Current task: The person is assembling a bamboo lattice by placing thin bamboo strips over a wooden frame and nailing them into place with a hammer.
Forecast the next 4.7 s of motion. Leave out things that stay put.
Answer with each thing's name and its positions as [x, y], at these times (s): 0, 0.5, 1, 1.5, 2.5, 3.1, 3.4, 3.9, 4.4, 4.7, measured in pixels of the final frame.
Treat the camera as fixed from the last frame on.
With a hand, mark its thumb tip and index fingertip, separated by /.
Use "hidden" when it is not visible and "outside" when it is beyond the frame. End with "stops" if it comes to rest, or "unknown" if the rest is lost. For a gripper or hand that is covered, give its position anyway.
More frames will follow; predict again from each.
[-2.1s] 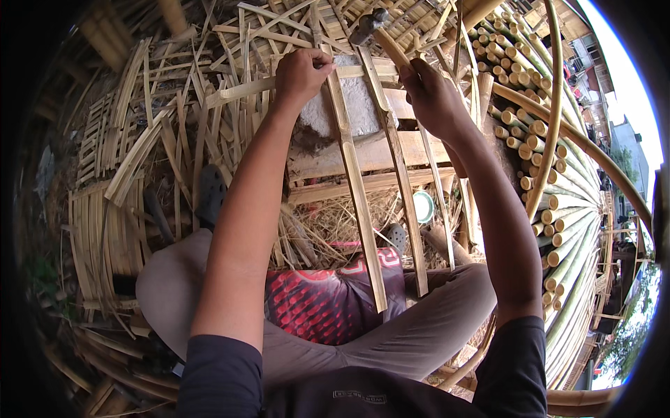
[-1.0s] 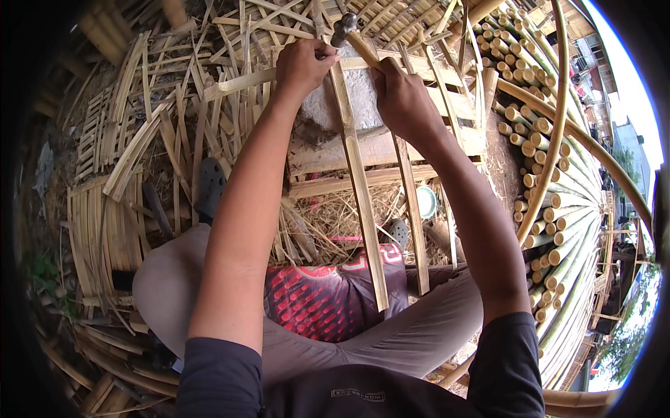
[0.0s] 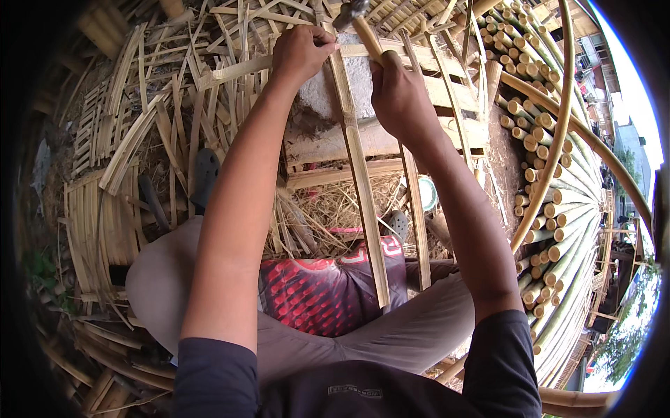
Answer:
wooden-handled hammer: [374, 50] [419, 116] [393, 187] [388, 193] [381, 197] [384, 195] [403, 197] [471, 176] [450, 140] [446, 138]
bamboo strip lattice: [408, 159] [397, 144] [399, 144] [393, 131] [394, 132] [395, 131] [397, 124] stops
left hand: [337, 47]/[326, 45] [330, 48]/[321, 50] [330, 48]/[321, 47] [327, 49]/[317, 47] [325, 159]/[338, 177] [353, 172]/[362, 197] [357, 172]/[368, 199] [369, 172]/[378, 202] [368, 176]/[373, 207] [362, 177]/[367, 208]
right hand: [375, 64]/[384, 68] [396, 142]/[420, 146] [363, 222]/[388, 207] [358, 234]/[385, 214] [353, 230]/[375, 210] [363, 226]/[383, 210] [379, 228]/[402, 217] [449, 186]/[461, 200] [445, 150]/[447, 166] [442, 148]/[442, 162]

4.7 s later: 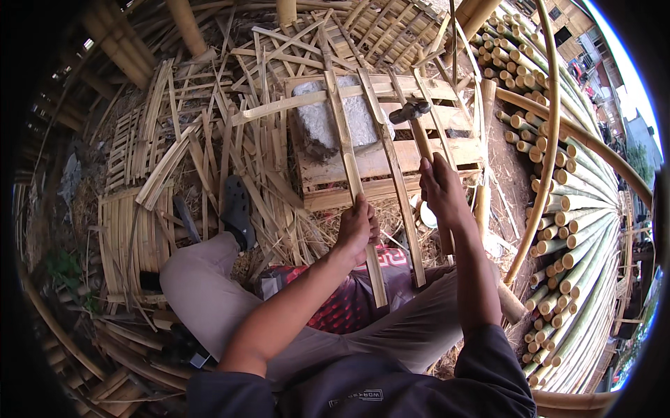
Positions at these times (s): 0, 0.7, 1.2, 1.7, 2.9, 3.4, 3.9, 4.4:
wooden-handled hammer: [426, 154] [375, 85] [362, 85] [361, 90] [376, 78] [384, 79] [364, 88] [382, 84]
right hand: [422, 162]/[426, 175] [378, 98]/[384, 100] [365, 99]/[370, 100] [366, 97]/[370, 100] [371, 88]/[379, 90] [379, 85]/[392, 89] [372, 96]/[382, 97] [377, 93]/[386, 99]

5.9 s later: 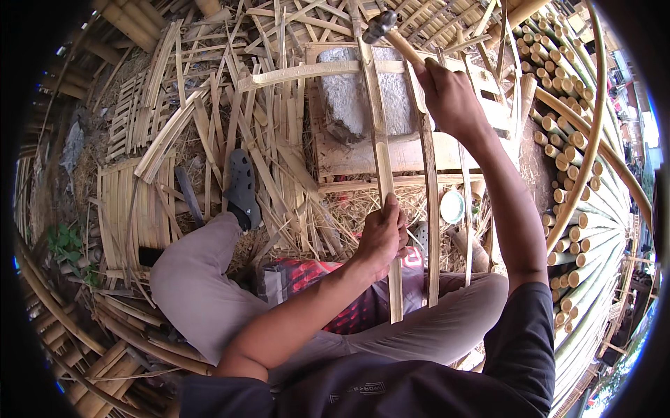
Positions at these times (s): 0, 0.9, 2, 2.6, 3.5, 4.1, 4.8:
wooden-handled hammer: [415, 61] [417, 59] [504, 194] [454, 179] [450, 177] [459, 182] [509, 195]
bamboo strip lattice: [427, 141] [430, 142] [425, 150] [427, 148] [428, 150] [430, 158] [415, 137]
left hand: [392, 193]/[397, 226] [392, 190]/[397, 223] [376, 180]/[374, 184] [341, 167]/[335, 167] [355, 181]/[362, 193] [361, 187]/[365, 199] [269, 92]/[272, 59]
right hand: [416, 69]/[423, 81] [423, 63]/[429, 77] [468, 202]/[493, 209] [423, 214]/[454, 197] [428, 208]/[449, 197] [429, 208]/[458, 199] [489, 196]/[492, 204]

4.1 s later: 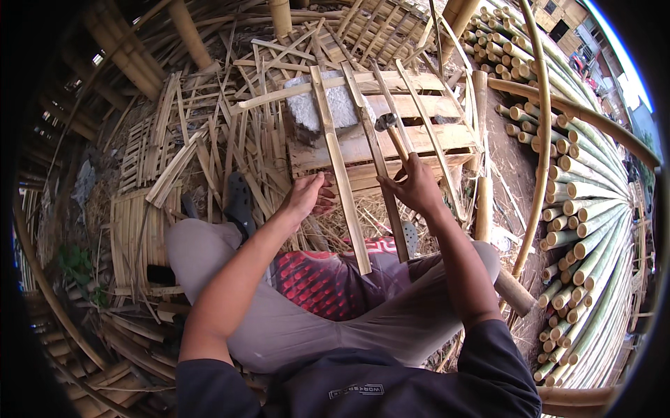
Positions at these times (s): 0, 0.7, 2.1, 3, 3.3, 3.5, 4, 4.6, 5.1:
wooden-handled hammer: [403, 154] [447, 148] [463, 113] [425, 106] [409, 90] [410, 95] [425, 105] [414, 92] [419, 91]
bamboo strip lattice: [373, 140] [368, 135] [370, 136] [377, 132] [374, 132] [375, 130] stops
left hand: [322, 173]/[330, 186] [251, 118]/[250, 94] [278, 99]/[275, 96] stops
right hand: [382, 180]/[407, 169] [426, 152]/[437, 163] [459, 118]/[461, 122] [430, 105]/[435, 108] [412, 92]/[426, 98] [411, 97]/[429, 102] [427, 103]/[439, 109] [421, 99]/[429, 104] [422, 96]/[429, 101]

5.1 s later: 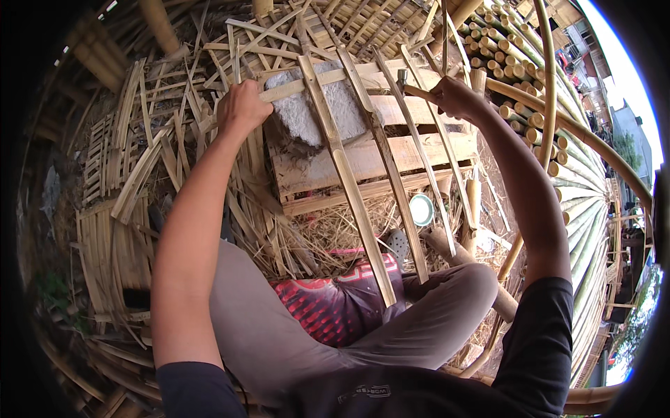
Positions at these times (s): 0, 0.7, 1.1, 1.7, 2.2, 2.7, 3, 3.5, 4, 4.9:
wooden-handled hammer: [428, 96] [417, 86] [494, 126] [539, 179] [521, 181] [544, 227] [548, 256] [575, 215] [514, 165] [422, 156]
bamboo strip lattice: [380, 136] [390, 124] [399, 127] [403, 131] [406, 126] [346, 142] [354, 136] [381, 131] [388, 141] [397, 130]
left hand: [260, 103]/[256, 97] [272, 93]/[269, 82] [274, 95]/[265, 88] [293, 91]/[283, 83] [284, 89]/[274, 82] [185, 120]/[183, 122] [175, 126]/[175, 130] [250, 104]/[245, 101] [277, 86]/[272, 81] [282, 95]/[274, 89]
right hand: [431, 104]/[438, 109] [430, 91]/[431, 91] [507, 133]/[504, 127] [548, 197]/[548, 187] [517, 190]/[526, 203] [535, 223]/[529, 243] [539, 254]/[529, 274] [565, 218]/[558, 227] [507, 170]/[513, 181] [408, 182]/[432, 173]

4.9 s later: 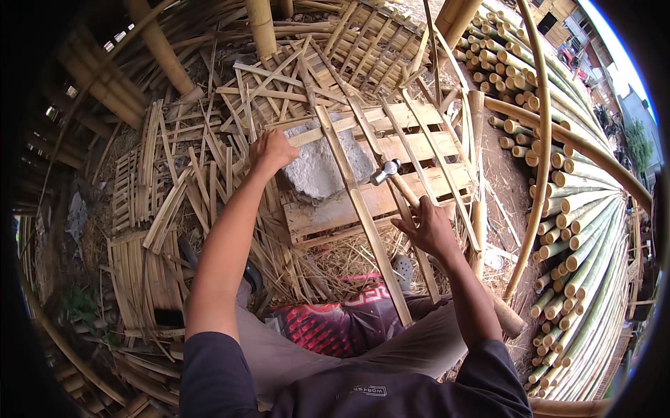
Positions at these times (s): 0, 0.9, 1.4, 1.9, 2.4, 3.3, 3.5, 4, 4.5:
wooden-handled hammer: [410, 198] [401, 199] [404, 204] [404, 207] [413, 203] [416, 204] [422, 201] [421, 164] [411, 107]
bamboo strip lattice: [387, 176] [382, 171] [384, 167] [390, 173] [394, 170] [397, 167] [397, 167] [396, 171] [408, 172]
left hand: [287, 150]/[280, 143] [261, 160]/[254, 154] [260, 153]/[255, 150] [264, 156]/[259, 153] [273, 153]/[267, 150] [287, 150]/[274, 148] stops
right hand: [398, 222]/[420, 212] [398, 215]/[412, 212] [397, 218]/[411, 215] [400, 220]/[415, 218] [408, 217]/[422, 216] [412, 217]/[425, 216] [416, 213]/[429, 215] [420, 175]/[431, 181] [418, 121]/[422, 118]

